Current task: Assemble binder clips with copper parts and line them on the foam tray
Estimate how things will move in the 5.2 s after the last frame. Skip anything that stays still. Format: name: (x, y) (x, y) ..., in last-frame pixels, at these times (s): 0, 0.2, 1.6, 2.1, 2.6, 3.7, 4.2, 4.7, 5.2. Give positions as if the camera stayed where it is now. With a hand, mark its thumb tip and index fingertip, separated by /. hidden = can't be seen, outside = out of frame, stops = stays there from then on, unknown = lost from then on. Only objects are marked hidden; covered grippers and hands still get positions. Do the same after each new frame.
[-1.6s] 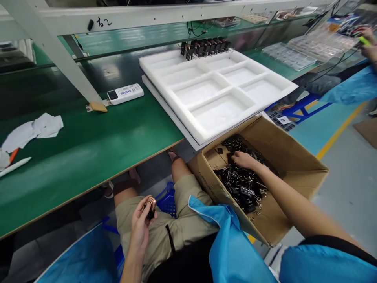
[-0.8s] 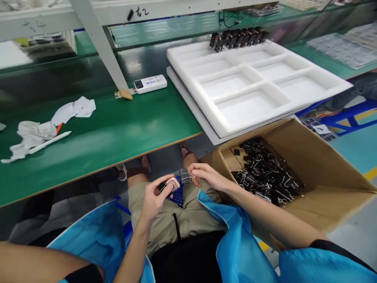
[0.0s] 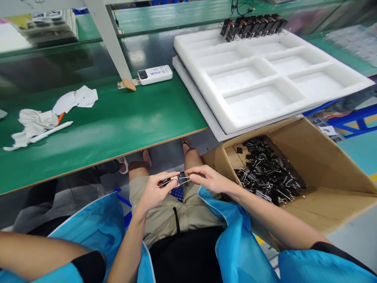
copper square part: hidden hidden (116, 108) (116, 108) hidden (121, 115) (119, 115) (125, 138) (151, 164)
black binder clip: hidden hidden hidden hidden hidden hidden hidden (205, 171) (171, 152)
left hand: (178, 181)/(180, 173) (177, 180)/(180, 172) (148, 177)/(143, 169) (153, 170)/(153, 161) (129, 112)/(130, 113) (132, 116)/(132, 113) (130, 115)/(129, 113) (131, 130)/(131, 126) (156, 163)/(154, 155)
right hand: (188, 176)/(182, 175) (187, 176)/(183, 176) (218, 33)/(225, 31) unknown

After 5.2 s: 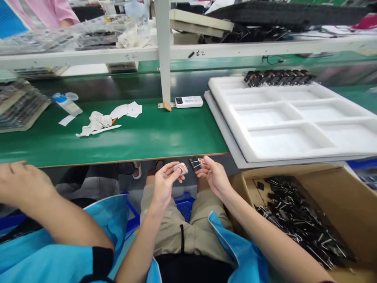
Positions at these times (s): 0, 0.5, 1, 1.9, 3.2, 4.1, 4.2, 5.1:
copper square part: (181, 168) (185, 170) (181, 170) (174, 180) (191, 190) (199, 188) (198, 189) (219, 169)
black binder clip: (195, 164) (193, 168) (187, 176) (169, 188) (180, 191) (188, 192) (187, 193) (205, 168)
black binder clip: hidden hidden hidden hidden (199, 192) (206, 193) (204, 194) (229, 179)
left hand: (183, 169)/(179, 164) (187, 171)/(184, 165) (182, 175)/(177, 164) (173, 181)/(170, 179) (194, 194)/(195, 188) (201, 189)/(205, 184) (201, 190)/(205, 184) (174, 156)/(176, 143)
right hand: (203, 156)/(198, 164) (200, 161)/(197, 167) (204, 190)/(196, 186) (276, 194)/(276, 198) (205, 190)/(198, 190) (200, 172)/(205, 188) (200, 172)/(205, 187) (225, 173)/(220, 170)

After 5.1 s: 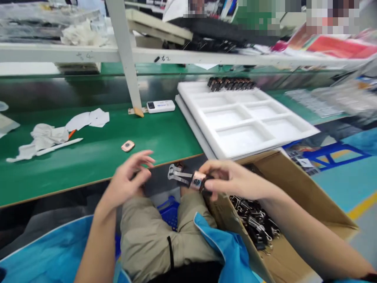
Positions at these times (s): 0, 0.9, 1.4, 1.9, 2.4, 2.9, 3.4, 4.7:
copper square part: (128, 145) (130, 142) (144, 163) (164, 193) (174, 191) (181, 195) (175, 193) (188, 194)
black binder clip: hidden hidden hidden hidden (260, 183) (202, 203) (187, 189) (196, 194)
left hand: (152, 169)/(152, 153) (134, 146)/(133, 143) (143, 164)/(136, 157) (164, 197)/(160, 190) (176, 194)/(171, 187) (179, 195)/(177, 188) (174, 193)/(172, 189) (188, 196)/(183, 191)
right hand: (204, 181)/(199, 176) (209, 82)/(212, 81) (320, 138)/(305, 140) (240, 192)/(240, 194) (260, 176)/(261, 181) (211, 204)/(209, 216) (196, 194)/(188, 187) (198, 171)/(198, 193)

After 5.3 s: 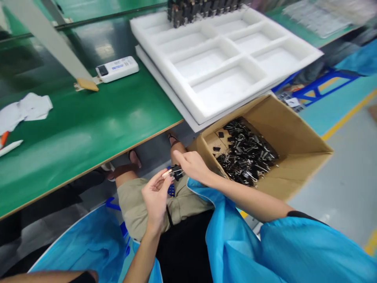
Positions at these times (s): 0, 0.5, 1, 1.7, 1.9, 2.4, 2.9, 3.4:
copper square part: (167, 174) (140, 179) (152, 173) (154, 179) (156, 179) (160, 180) (165, 165) (161, 16)
black binder clip: (177, 171) (144, 189) (154, 182) (144, 185) (145, 185) (150, 184) (152, 163) hidden
black binder clip: hidden hidden hidden (168, 170) (167, 173) (167, 175) (178, 168) hidden
left hand: (171, 176)/(166, 170) (139, 179)/(140, 172) (153, 173)/(153, 170) (154, 180)/(155, 169) (158, 180)/(159, 171) (162, 180)/(164, 169) (92, 160)/(92, 144) (39, 143)/(34, 147)
right hand: (172, 153)/(180, 170) (221, 140)/(223, 139) (236, 130)/(237, 140) (170, 162)/(171, 169) (169, 165)/(168, 171) (168, 169)/(168, 172) (169, 176)/(171, 166) (162, 22)/(171, 22)

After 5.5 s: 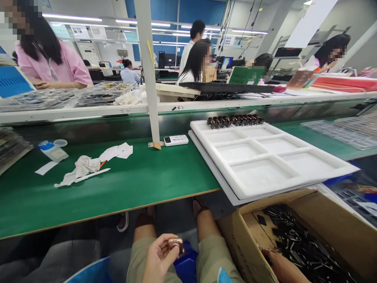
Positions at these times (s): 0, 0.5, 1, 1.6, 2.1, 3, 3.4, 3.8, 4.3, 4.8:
copper square part: (176, 245) (173, 245) (177, 243) (172, 241) (174, 233) (179, 230) (182, 231) (182, 231) (174, 217) (174, 219)
black binder clip: hidden hidden (281, 223) (198, 212) (193, 212) (189, 214) (183, 217) (181, 221) (187, 212) (184, 219)
left hand: (179, 245)/(178, 239) (177, 244)/(175, 241) (182, 243)/(179, 239) (176, 242)/(173, 236) (179, 233)/(174, 227) (184, 230)/(177, 226) (185, 233)/(179, 227) (187, 232)/(179, 226) (175, 216)/(171, 211) (178, 220)/(173, 213)
right hand: (264, 263)/(263, 260) (258, 249)/(253, 248) (285, 220)/(278, 211) (204, 217)/(195, 203) (190, 203)/(191, 211) (187, 205)/(188, 206) (186, 213)/(184, 212) (180, 222)/(184, 223) (190, 207)/(191, 217) (189, 214)/(192, 225)

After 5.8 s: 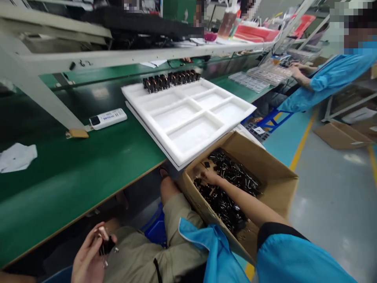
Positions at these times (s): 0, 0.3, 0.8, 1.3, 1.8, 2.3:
copper square part: (103, 233) (109, 233) (132, 226) (125, 225) (131, 231) (136, 220)
black binder clip: (107, 246) (109, 247) (133, 242) (114, 238) (119, 241) (120, 227)
black binder clip: hidden hidden (177, 192) (142, 212) (140, 225) (148, 216)
left hand: (103, 234)/(103, 223) (108, 235)/(107, 220) (132, 233)/(134, 219) (124, 227)/(124, 215) (135, 233)/(138, 217) (83, 229)/(89, 204)
right hand: (202, 178)/(202, 178) (212, 175)/(218, 178) (183, 202)/(182, 185) (142, 207)/(143, 210) (142, 219)/(142, 223) (140, 223)/(143, 211)

